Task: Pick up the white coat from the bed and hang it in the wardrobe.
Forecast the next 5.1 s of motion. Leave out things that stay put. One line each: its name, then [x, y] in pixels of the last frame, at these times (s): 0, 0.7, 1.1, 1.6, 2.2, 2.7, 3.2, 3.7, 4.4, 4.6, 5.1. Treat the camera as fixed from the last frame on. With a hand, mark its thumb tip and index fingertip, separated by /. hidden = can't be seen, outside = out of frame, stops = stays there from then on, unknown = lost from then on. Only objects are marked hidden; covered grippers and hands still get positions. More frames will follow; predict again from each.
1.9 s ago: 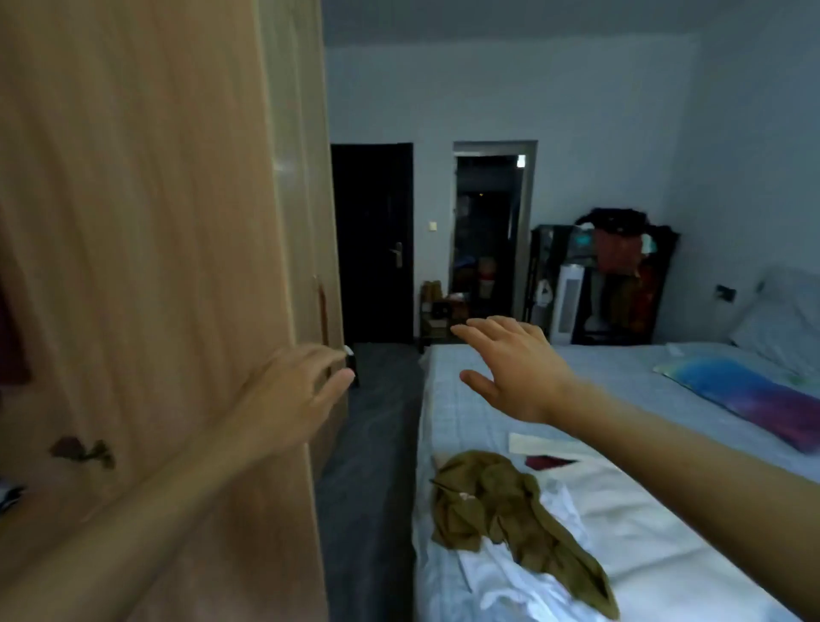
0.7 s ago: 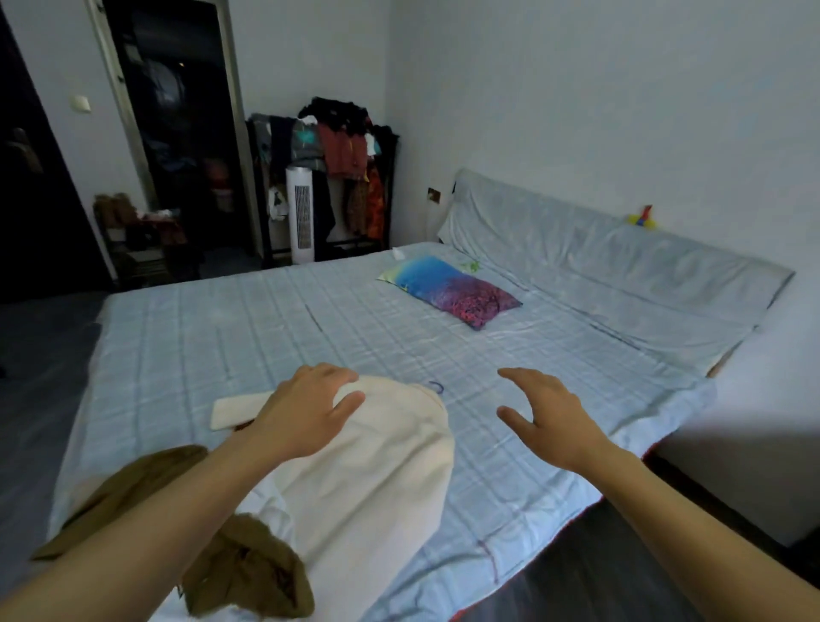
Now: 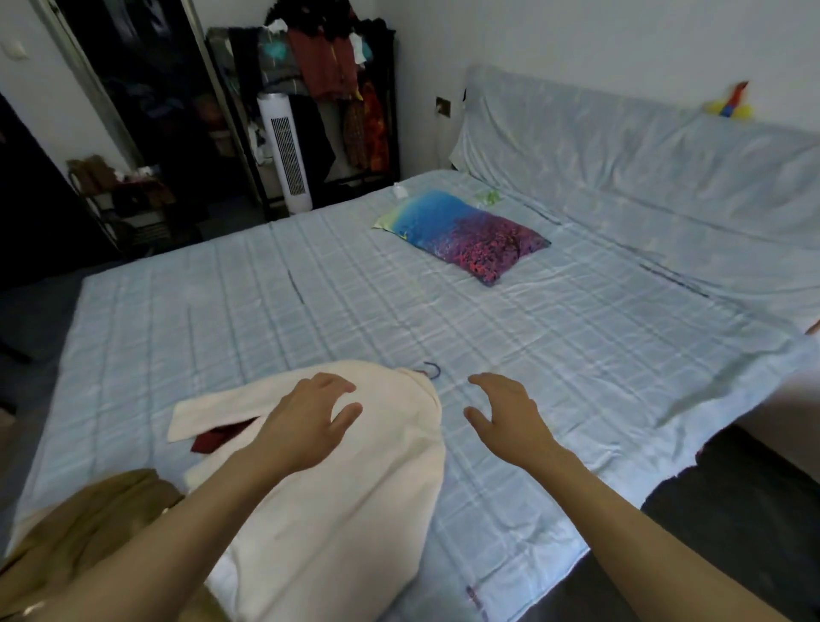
white coat on a purple hanger: [340, 500] [340, 500] [380, 469] [377, 463] [413, 321] [582, 231] [468, 411] outside hidden hidden hidden
left hand: [357, 402]/[353, 384] [385, 356]/[386, 348] [396, 383]/[405, 366] [389, 371]/[394, 362] [408, 231]/[408, 221] [512, 135]/[510, 125] [424, 221]/[389, 228] unknown
right hand: [465, 407]/[472, 374] [438, 394]/[448, 379] [421, 412]/[439, 398] [421, 401]/[429, 399] [471, 256]/[477, 253] [649, 147]/[673, 130] [552, 230]/[559, 208] outside unknown

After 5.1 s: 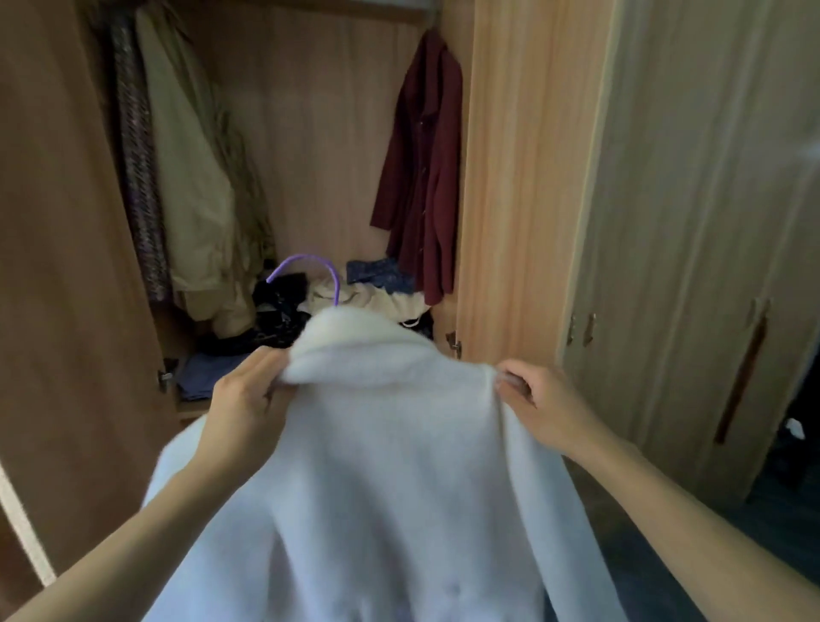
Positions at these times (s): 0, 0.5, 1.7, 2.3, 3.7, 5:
white coat on a purple hanger: [384, 494] [299, 403] [354, 281] [333, 231] [365, 106] [426, 136]
left hand: [288, 380]/[299, 372] [249, 331]/[250, 333] [306, 237]/[309, 224] [305, 186]/[308, 178] [335, 34]/[336, 33] [428, 79]/[417, 59]
right hand: [495, 382]/[490, 386] [376, 327]/[386, 342] [404, 233]/[402, 229] [378, 191]/[373, 175] [388, 33]/[383, 23] [417, 104]/[423, 65]

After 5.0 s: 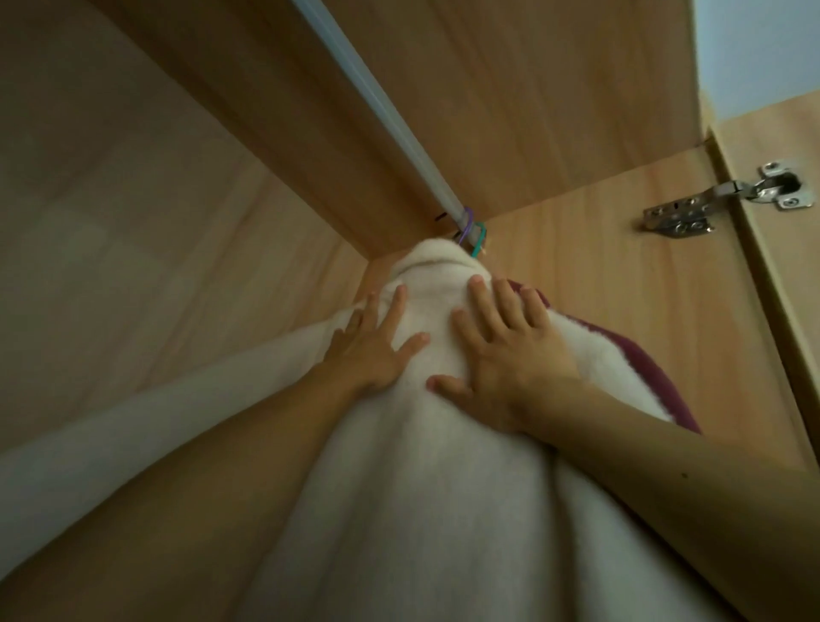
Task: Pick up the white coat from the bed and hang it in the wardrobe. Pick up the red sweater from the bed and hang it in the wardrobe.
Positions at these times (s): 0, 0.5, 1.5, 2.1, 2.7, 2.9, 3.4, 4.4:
white coat on a purple hanger: [429, 475] [380, 612] [380, 612] [380, 612] [380, 612] [380, 612] hidden hidden
left hand: [425, 332]/[401, 288] [360, 508]/[357, 443] outside/[250, 589] unknown
right hand: [426, 373]/[452, 299] outside/[415, 464] outside unknown

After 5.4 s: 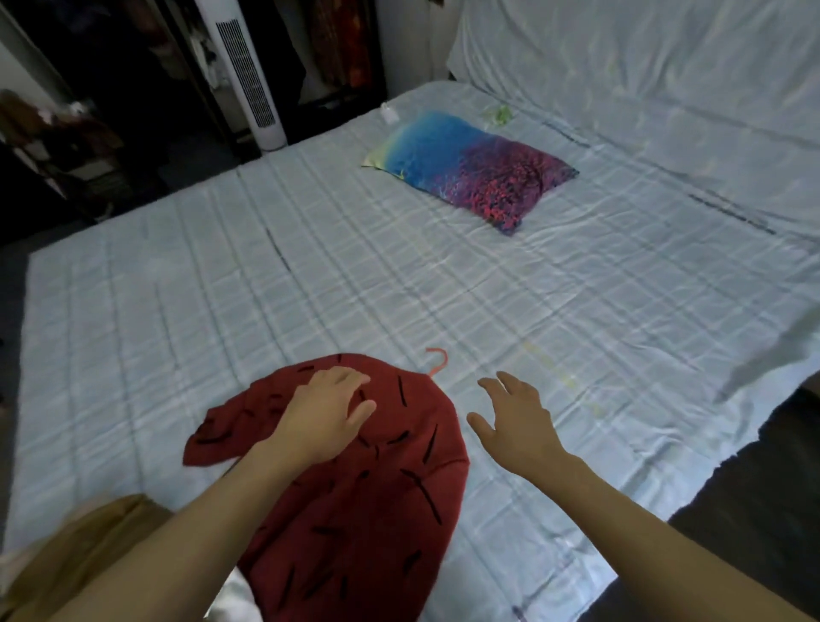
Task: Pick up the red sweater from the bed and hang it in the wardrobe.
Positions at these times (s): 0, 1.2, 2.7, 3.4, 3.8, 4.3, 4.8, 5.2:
red sweater with black dashes on an orange hanger: [352, 494] [374, 478] [193, 480] outside hidden hidden hidden hidden
left hand: [372, 399]/[368, 374] [391, 374]/[393, 368] [49, 202]/[46, 195] unknown
right hand: [469, 413]/[481, 378] [454, 426]/[451, 423] [427, 123]/[391, 95] unknown

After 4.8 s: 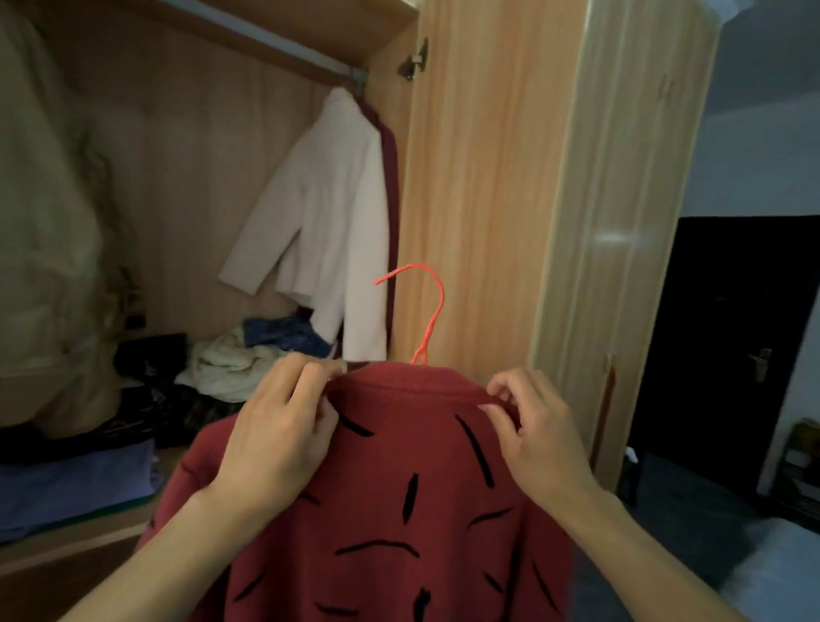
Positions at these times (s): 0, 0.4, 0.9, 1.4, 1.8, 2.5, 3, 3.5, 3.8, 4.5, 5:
red sweater with black dashes on an orange hanger: [391, 519] [331, 418] [292, 325] [267, 262] [286, 217] [282, 161] [293, 155] [331, 185] [357, 195] [336, 233] [336, 233]
left hand: [320, 399]/[331, 371] [275, 314]/[282, 306] [232, 244]/[240, 238] [218, 172]/[223, 168] [228, 135]/[237, 127] [237, 79]/[244, 73] [250, 77]/[257, 72] [316, 132]/[304, 107] [344, 146]/[342, 127] [342, 225]/[335, 201] [326, 247]/[325, 223]
right hand: [486, 406]/[491, 397] [403, 336]/[409, 329] [350, 263]/[350, 258] [323, 193]/[322, 188] [323, 145]/[321, 139] [314, 88]/[312, 82] [315, 88]/[313, 87] [321, 150]/[323, 119] [345, 168]/[349, 130] [348, 228]/[344, 186] [332, 247]/[335, 215]

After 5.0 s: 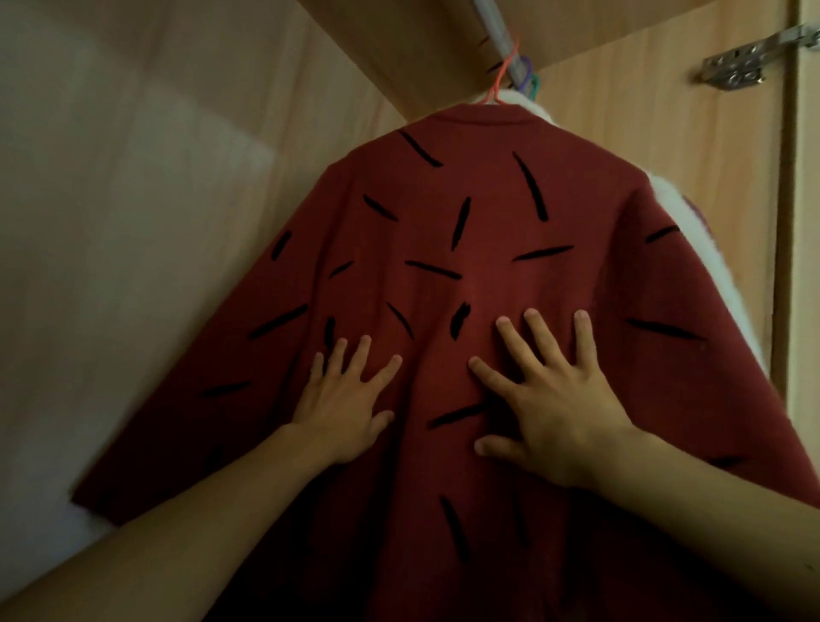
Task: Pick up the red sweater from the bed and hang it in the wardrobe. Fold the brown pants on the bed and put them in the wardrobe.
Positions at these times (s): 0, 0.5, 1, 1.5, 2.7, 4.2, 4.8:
left hand: [394, 409]/[397, 349] [393, 389]/[388, 332] outside/[732, 393] unknown
right hand: [472, 439]/[470, 346] [485, 435]/[489, 362] outside unknown

